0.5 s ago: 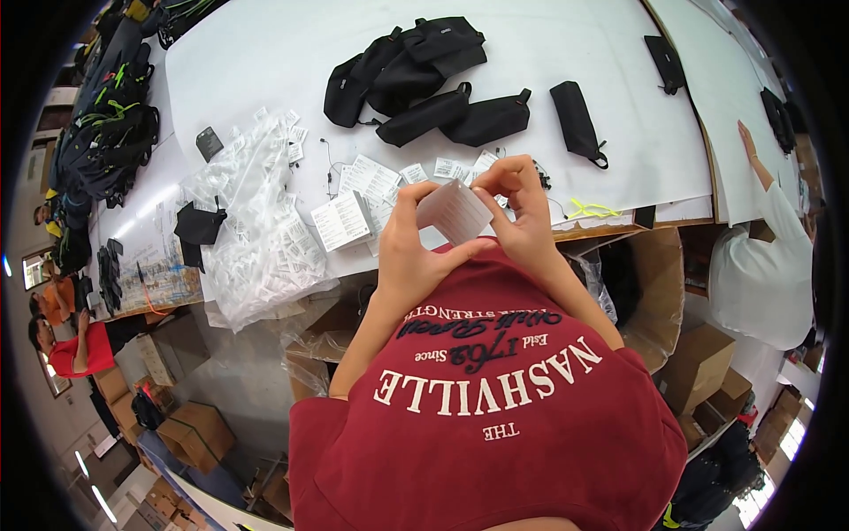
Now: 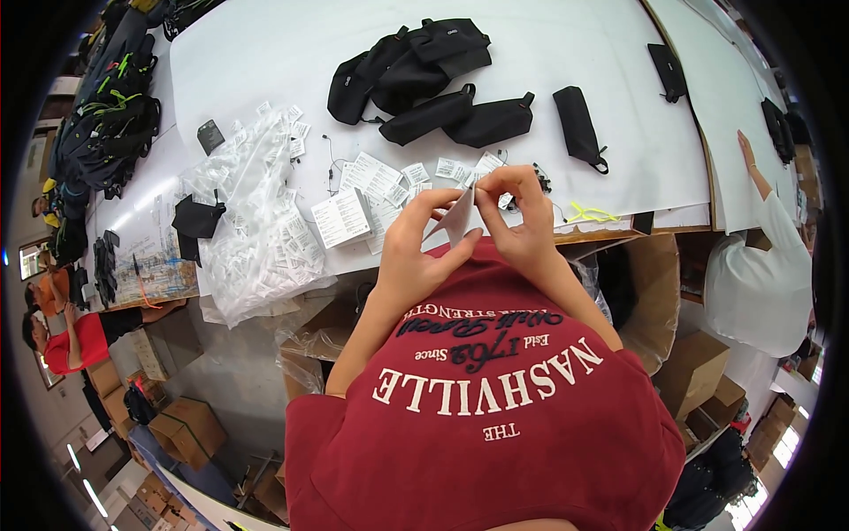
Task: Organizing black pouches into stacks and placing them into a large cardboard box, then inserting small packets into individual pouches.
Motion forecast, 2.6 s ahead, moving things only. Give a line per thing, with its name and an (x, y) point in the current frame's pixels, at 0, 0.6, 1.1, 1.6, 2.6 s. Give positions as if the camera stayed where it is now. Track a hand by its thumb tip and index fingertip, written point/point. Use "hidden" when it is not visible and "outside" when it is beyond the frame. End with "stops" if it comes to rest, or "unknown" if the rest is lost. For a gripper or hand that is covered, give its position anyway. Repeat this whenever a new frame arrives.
folded black and white hang tag: (458, 215) (465, 196) (454, 222) (481, 152) (436, 235)
black fabric pouch: (426, 117) (426, 117) (426, 117) (422, 127) (414, 188)
left hand: (480, 238)/(458, 196) (443, 212)/(458, 191) (450, 191)/(452, 192) (480, 106)/(466, 95) (428, 225)/(424, 221)
right hand: (479, 194)/(492, 182) (476, 197)/(479, 176) (464, 199)/(467, 193) (495, 157)/(494, 163) (445, 224)/(445, 218)

